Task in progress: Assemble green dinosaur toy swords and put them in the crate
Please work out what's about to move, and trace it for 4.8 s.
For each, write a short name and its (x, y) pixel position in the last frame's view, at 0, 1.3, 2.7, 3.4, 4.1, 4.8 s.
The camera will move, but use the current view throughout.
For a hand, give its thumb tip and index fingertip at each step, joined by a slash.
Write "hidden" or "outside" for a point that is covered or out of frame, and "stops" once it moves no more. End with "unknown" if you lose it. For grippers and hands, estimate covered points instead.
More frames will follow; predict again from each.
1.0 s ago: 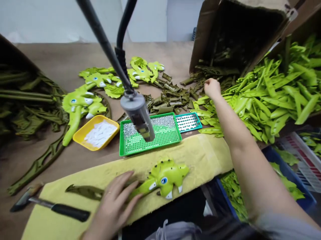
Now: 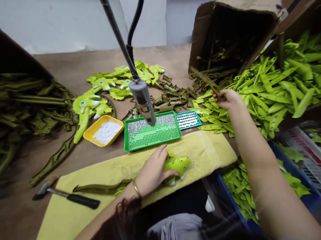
green dinosaur head toy body: (173, 166) (170, 156) (165, 152) (164, 151) (162, 166) (167, 178)
long olive openwork blade: hidden (226, 133) (204, 115) (201, 109) (216, 133) (203, 136)
left hand: (174, 171)/(168, 158) (172, 164)/(170, 149) (172, 157)/(171, 146) (173, 156)/(171, 145) (179, 177)/(168, 160) (193, 157)/(185, 157)

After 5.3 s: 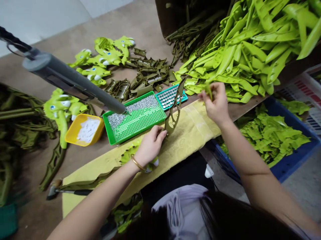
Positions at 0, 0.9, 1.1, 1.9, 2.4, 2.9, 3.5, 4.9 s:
green dinosaur head toy body: (135, 153) (135, 156) (135, 152) (133, 154) (130, 159) (131, 163) (131, 159) (138, 167)
long olive openwork blade: (175, 112) (177, 107) (175, 100) (176, 108) (172, 112) (177, 109) (173, 106) (177, 110)
lime green blade cover half: (209, 91) (175, 121) (173, 113) (174, 117) hidden hidden hidden hidden
lime green blade cover half: hidden hidden hidden hidden (171, 125) (168, 137) (170, 123) (173, 127)
left hand: (166, 131)/(164, 133) (167, 130)/(166, 118) (166, 126)/(165, 113) (168, 129)/(168, 128) (169, 134)/(167, 135) (169, 139)/(169, 137) (169, 139)/(166, 134) (172, 147)/(164, 143)
right hand: (198, 95)/(200, 90) (182, 108)/(173, 111) (178, 107)/(171, 108) (217, 63)/(212, 58) (176, 120)/(174, 115) (169, 140)/(162, 132) (164, 128)/(170, 129) (165, 143)/(167, 138)

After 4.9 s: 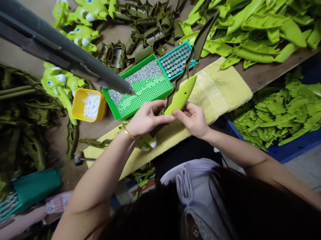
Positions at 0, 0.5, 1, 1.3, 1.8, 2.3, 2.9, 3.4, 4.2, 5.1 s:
green dinosaur head toy body: (143, 139) (142, 139) (147, 132) (152, 131) (150, 136) (146, 137) (138, 139) (146, 138) (121, 134) (120, 134)
long olive openwork blade: (187, 70) (186, 80) (190, 60) (187, 61) (187, 67) (181, 67) (183, 73) (179, 63) (166, 103) (161, 102)
lime green blade cover half: (181, 95) (175, 109) (182, 87) (181, 85) (183, 90) (179, 91) (177, 98) (177, 87) (166, 113) (162, 112)
gray electric screwdriver: (60, 52) (60, 52) (60, 52) (60, 52) (60, 52) (60, 52) (60, 52) (60, 52) (91, 31) (123, 36)
left hand: (180, 119)/(170, 115) (186, 112)/(177, 105) (179, 104)/(169, 109) (181, 101)/(172, 106) (184, 111)/(174, 110) (186, 113)/(172, 113) (174, 104)/(170, 115) (182, 116)/(171, 111) (159, 127)/(154, 115) (155, 126)/(149, 118)
right hand: (171, 113)/(174, 110) (181, 95)/(189, 102) (177, 94)/(184, 105) (166, 107)/(172, 115) (172, 109)/(176, 116) (169, 109)/(175, 114) (160, 118)/(165, 120) (171, 110)/(172, 116) (78, 62)/(90, 55) (120, 39)/(117, 26)

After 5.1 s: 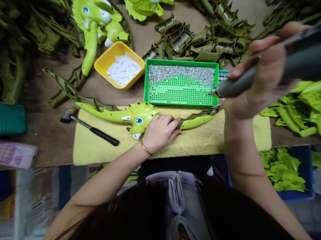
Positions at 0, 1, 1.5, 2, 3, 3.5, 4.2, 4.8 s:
long olive openwork blade: (201, 114) (198, 114) (196, 114) (191, 116) (185, 114) (178, 121) (177, 121) (175, 117)
lime green blade cover half: (196, 122) (198, 120) (198, 120) (188, 123) (187, 120) (186, 123) (183, 123) (181, 119)
gray electric screwdriver: (276, 67) (282, 56) (273, 53) (225, 137) (220, 66) (222, 103) (207, 96) (210, 61)
left hand: (181, 131)/(178, 120) (182, 128)/(180, 123) (180, 127)/(175, 121) (179, 127)/(176, 121) (179, 126)/(176, 121) (179, 127)/(175, 122) (179, 126)/(175, 121) (134, 131)/(127, 125)
right hand: (258, 61)/(263, 48) (250, 53)/(251, 51) (242, 53)/(250, 44) (204, 134)/(209, 113) (194, 79)/(203, 65) (200, 110)/(214, 87) (185, 108)/(191, 86) (185, 78)/(195, 62)

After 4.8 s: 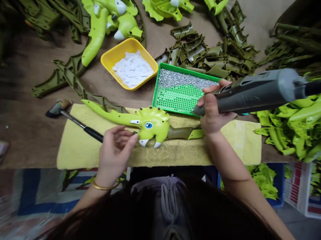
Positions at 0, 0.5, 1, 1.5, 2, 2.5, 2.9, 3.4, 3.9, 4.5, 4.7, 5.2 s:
green dinosaur head toy body: (152, 125) (161, 126) (162, 129) (163, 128) (166, 130) (166, 130) (167, 129) (169, 127) (170, 126) (170, 130) (172, 129) (170, 132)
long olive openwork blade: (191, 131) (178, 140) (179, 141) (190, 137) (192, 141) (183, 140) (188, 137) (187, 142) (191, 141) (195, 140) (195, 138) hidden
gray electric screwdriver: (251, 93) (246, 168) (246, 148) (254, 67) (259, 110) (225, 120) (237, 72) (202, 151) (188, 206) (252, 67) (249, 68) hidden
left hand: (140, 137)/(131, 129) (156, 140)/(146, 138) (157, 142)/(148, 139) (158, 141)/(149, 139) (162, 143)/(152, 140) (160, 141)/(153, 140) (160, 142)/(153, 141) (167, 152)/(154, 138) (167, 151)/(156, 139) (168, 151)/(157, 141) (168, 151)/(159, 139) (170, 151)/(160, 142)
right hand: (209, 96)/(221, 82) (201, 162)/(217, 136) (212, 132)/(232, 102) (212, 72)/(220, 58) (227, 105)/(243, 83) (191, 116)/(204, 93) (217, 65)/(228, 58) (218, 149)/(223, 128) (152, 187)/(154, 161) (222, 64)/(229, 54) (214, 73)/(227, 61) (154, 157)/(167, 116)

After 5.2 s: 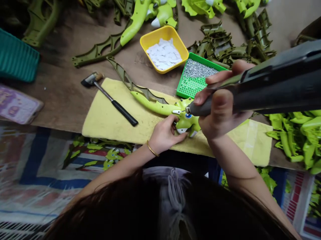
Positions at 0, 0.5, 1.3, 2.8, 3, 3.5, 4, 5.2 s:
green dinosaur head toy body: (189, 117) (182, 120) (190, 116) (183, 124) (189, 123) (198, 121) (198, 123) (190, 127)
long olive openwork blade: hidden hidden (240, 117) (221, 127) (233, 122) (247, 120) (250, 124) (234, 129)
lime green blade cover half: hidden (226, 128) (238, 123) (233, 129) (234, 129) (244, 127) (246, 131) (236, 134)
gray electric screwdriver: (263, 85) (230, 107) (247, 44) (225, 94) (251, 65) (253, 48) (260, 41) (222, 51)
left hand: (188, 134)/(179, 124) (186, 134)/(180, 124) (159, 98)/(149, 93) (167, 106)/(159, 105) (168, 108)/(160, 106) (156, 97)/(150, 98) (157, 101)/(151, 100) (163, 110)/(151, 94)
right hand: (218, 97)/(235, 65) (179, 114)/(191, 87) (216, 48)/(217, 44) (172, 105)/(182, 78) (203, 76)/(222, 45) (224, 50)/(233, 40) (233, 41)/(242, 35) (204, 39)/(197, 41)

